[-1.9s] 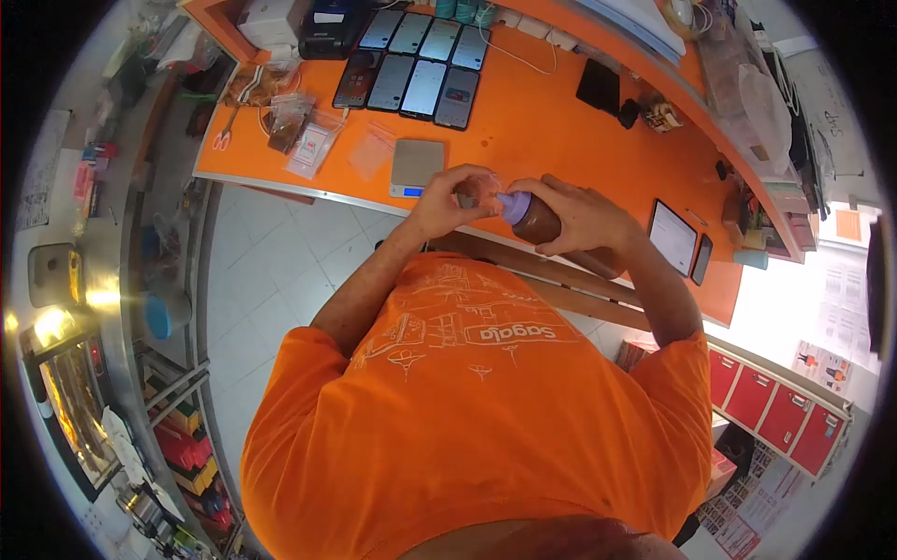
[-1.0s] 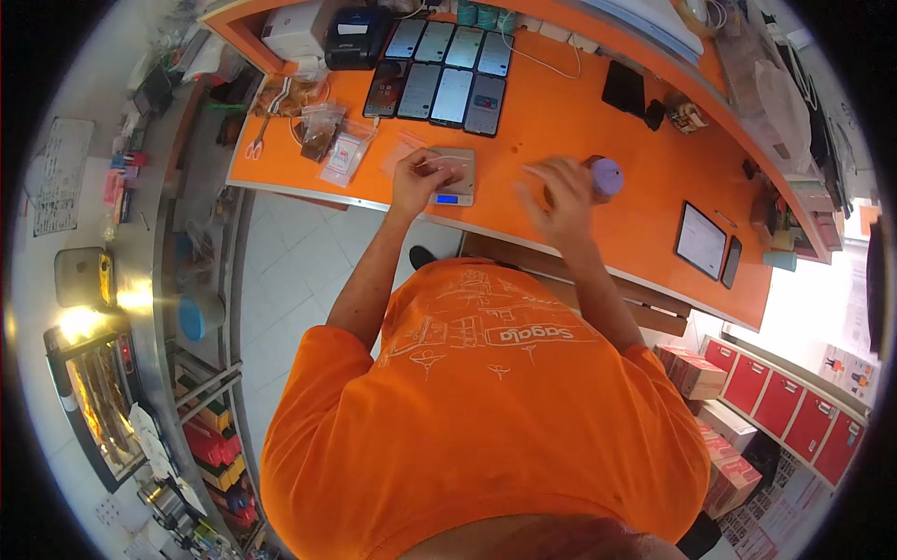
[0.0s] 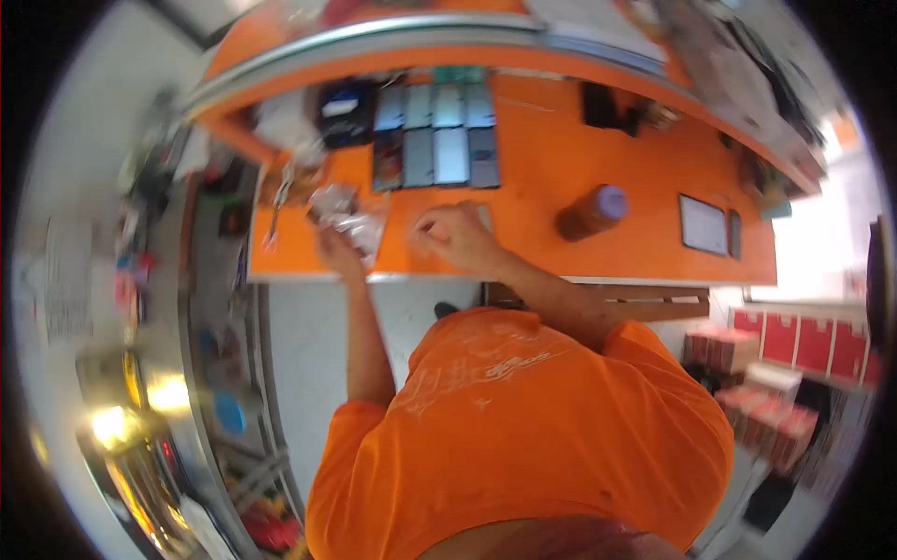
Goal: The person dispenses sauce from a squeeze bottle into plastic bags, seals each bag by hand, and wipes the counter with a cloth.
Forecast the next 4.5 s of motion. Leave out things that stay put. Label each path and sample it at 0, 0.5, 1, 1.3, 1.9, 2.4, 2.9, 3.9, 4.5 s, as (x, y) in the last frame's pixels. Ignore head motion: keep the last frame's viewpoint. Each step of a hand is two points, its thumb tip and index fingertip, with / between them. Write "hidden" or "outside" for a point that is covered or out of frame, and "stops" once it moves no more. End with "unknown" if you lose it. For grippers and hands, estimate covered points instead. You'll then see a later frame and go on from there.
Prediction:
white wiping cloth: hidden hidden hidden hidden hidden hidden (753, 176) (550, 141) (505, 205)
left hand: (331, 225)/(336, 223) (355, 215)/(329, 216) (369, 269)/(346, 274) (401, 296)/(384, 306) (466, 229)/(446, 234) (430, 297)/(414, 302) (428, 374)/(418, 380) (393, 380)/(390, 384) (365, 359)/(366, 362)
right hand: (420, 236)/(426, 232) (770, 114)/(784, 112) (831, 139)/(832, 136) (825, 125)/(822, 121) (816, 107)/(813, 103) (803, 100)/(802, 97) (759, 182)/(764, 175) (540, 156)/(536, 137) (503, 230)/(490, 211)

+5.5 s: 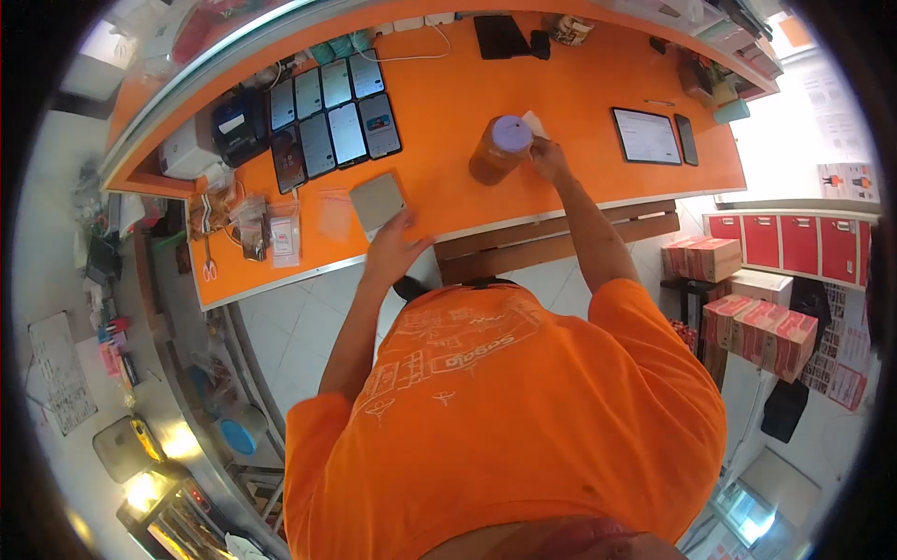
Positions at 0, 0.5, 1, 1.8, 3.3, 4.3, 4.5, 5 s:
brown sauce squeeze bottle with purple cap: (500, 148) (444, 169) (382, 208) (457, 143) (457, 143) (457, 143) (457, 143) (439, 146)
white wiping cloth: (534, 127) (481, 120) (557, 164) (535, 120) (531, 106) stops
small clear zip bag: hidden hidden hidden hidden (419, 199) (427, 196) (400, 205) (391, 203)
left hand: (433, 239)/(411, 211) (477, 178)/(432, 158) (412, 210)/(367, 197) (428, 171)/(391, 158) (409, 228)/(411, 222) (425, 203)/(419, 181) (421, 207)/(402, 178) (413, 211)/(388, 181)
right hand: (534, 146)/(528, 129) (470, 149)/(478, 118) (544, 202)/(549, 165) (525, 103)/(533, 102) (409, 233)/(420, 232) (437, 190)/(448, 197) (452, 174)/(460, 165) (424, 163)/(424, 110)

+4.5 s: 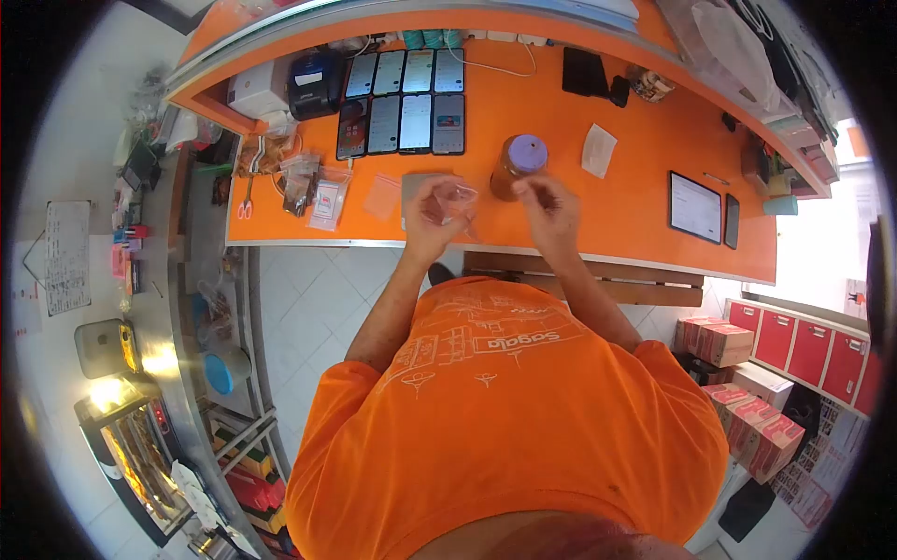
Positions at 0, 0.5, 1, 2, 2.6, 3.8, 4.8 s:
brown sauce squeeze bottle with purple cap: (519, 165) (502, 161) (548, 222) (531, 215) (529, 166) stops
small clear zip bag: (453, 206) (443, 201) (471, 219) (447, 211) (411, 206) hidden hidden
small clear zip bag: hidden hidden hidden hidden hidden (325, 218) (390, 195)
left hand: (471, 213)/(462, 181) (461, 215)/(446, 179) (487, 236)/(483, 202) (470, 222)/(462, 193) (420, 207)/(407, 194) (310, 211)/(317, 210) (381, 187)/(377, 184)
right hand: (509, 192)/(519, 186) (484, 173)/(499, 124) (542, 243)/(497, 201) (521, 242)/(480, 196) (520, 168)/(558, 137) (340, 220)/(344, 216) (392, 189)/(394, 182)

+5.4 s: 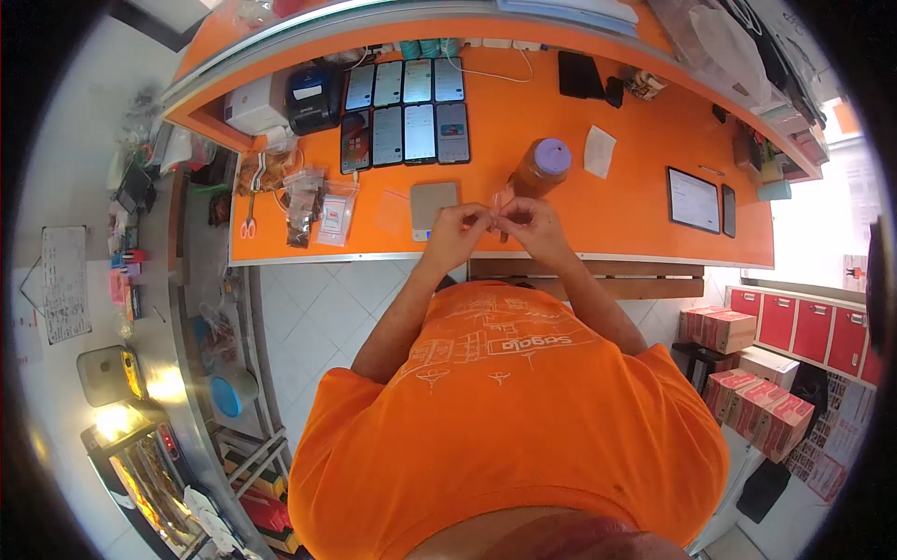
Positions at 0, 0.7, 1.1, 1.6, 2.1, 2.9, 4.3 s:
brown sauce squeeze bottle with purple cap: (541, 167) (541, 167) (541, 167) (537, 211) (549, 227) (520, 218) (543, 171)
small clear zip bag: (500, 210) (509, 205) (483, 210) (463, 214) (484, 227) (456, 210) (421, 218)
left hand: (492, 217)/(491, 220) (502, 202)/(501, 186) (506, 216)/(488, 185) (483, 221)/(471, 204) (497, 229)/(491, 214) (470, 213)/(459, 198) (409, 206)/(414, 197)
right hand: (496, 219)/(494, 223) (520, 200)/(527, 205) (539, 179)/(567, 155) (527, 229)/(496, 179) (547, 253)/(503, 211) (514, 246)/(483, 197) (428, 210)/(427, 201)

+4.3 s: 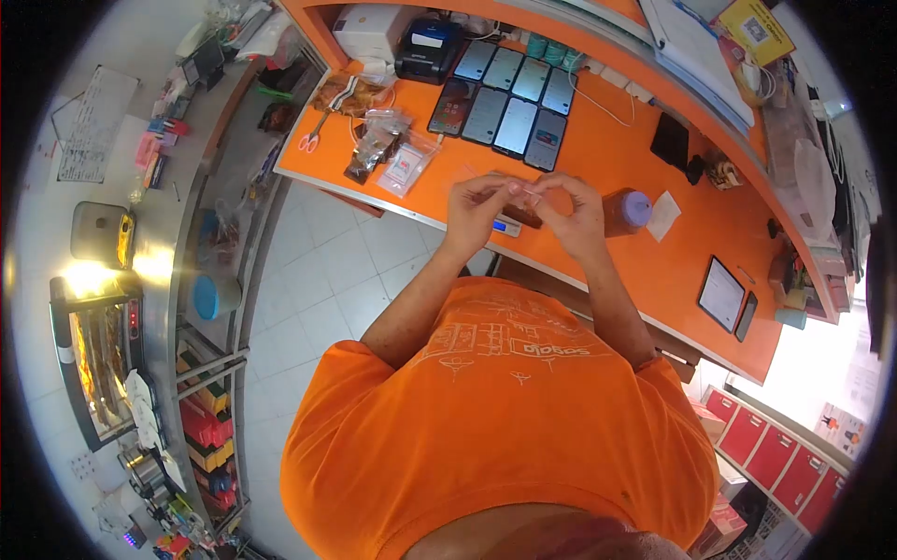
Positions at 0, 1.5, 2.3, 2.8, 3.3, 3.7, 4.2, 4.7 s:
brown sauce squeeze bottle with purple cap: (621, 213) (621, 213) (621, 213) (621, 213) (621, 213) (616, 214) (602, 238) (615, 264)
small clear zip bag: (457, 179) (460, 170) (520, 194) (563, 223) (577, 217) (536, 206) (524, 213) (546, 241)
left hand: (516, 189)/(522, 183) (446, 173)/(439, 155) (528, 215)/(536, 206) (568, 233)/(560, 230) (586, 213)/(597, 199) (564, 221)/(560, 190) (547, 231)/(543, 199) (555, 254)/(562, 232)
right hand: (530, 200)/(532, 192) (471, 173)/(476, 168) (549, 214)/(546, 213) (576, 236)/(579, 238) (598, 224)/(600, 230) (623, 222)/(650, 209) (591, 249)/(586, 192) (606, 286)/(577, 238)

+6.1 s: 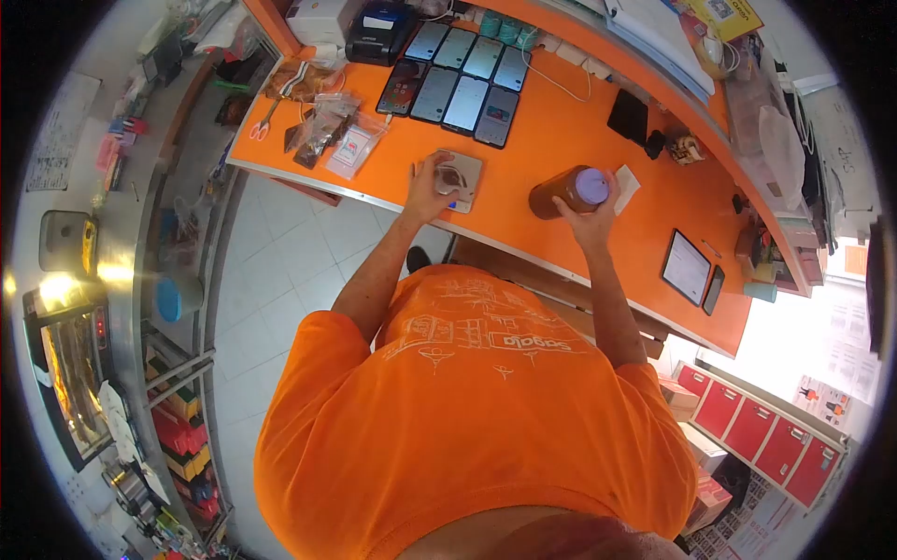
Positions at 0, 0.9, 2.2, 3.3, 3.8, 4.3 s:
small clear zip bag: (450, 176) (464, 180) (280, 129) hidden hidden hidden
labelled pack of zip bags: (353, 147) (353, 147) (353, 147) (462, 203) (490, 214) (516, 229)
left hand: (458, 189)/(451, 170) (454, 167)/(465, 167) (314, 124)/(299, 117) (461, 223)/(463, 169) (492, 240)/(497, 186) (526, 255)/(542, 202)
right hand: (556, 198)/(603, 170) (488, 183)/(489, 175) (449, 212)/(452, 211) (494, 210)/(489, 193) (528, 211)/(527, 203) (538, 239)/(541, 222)

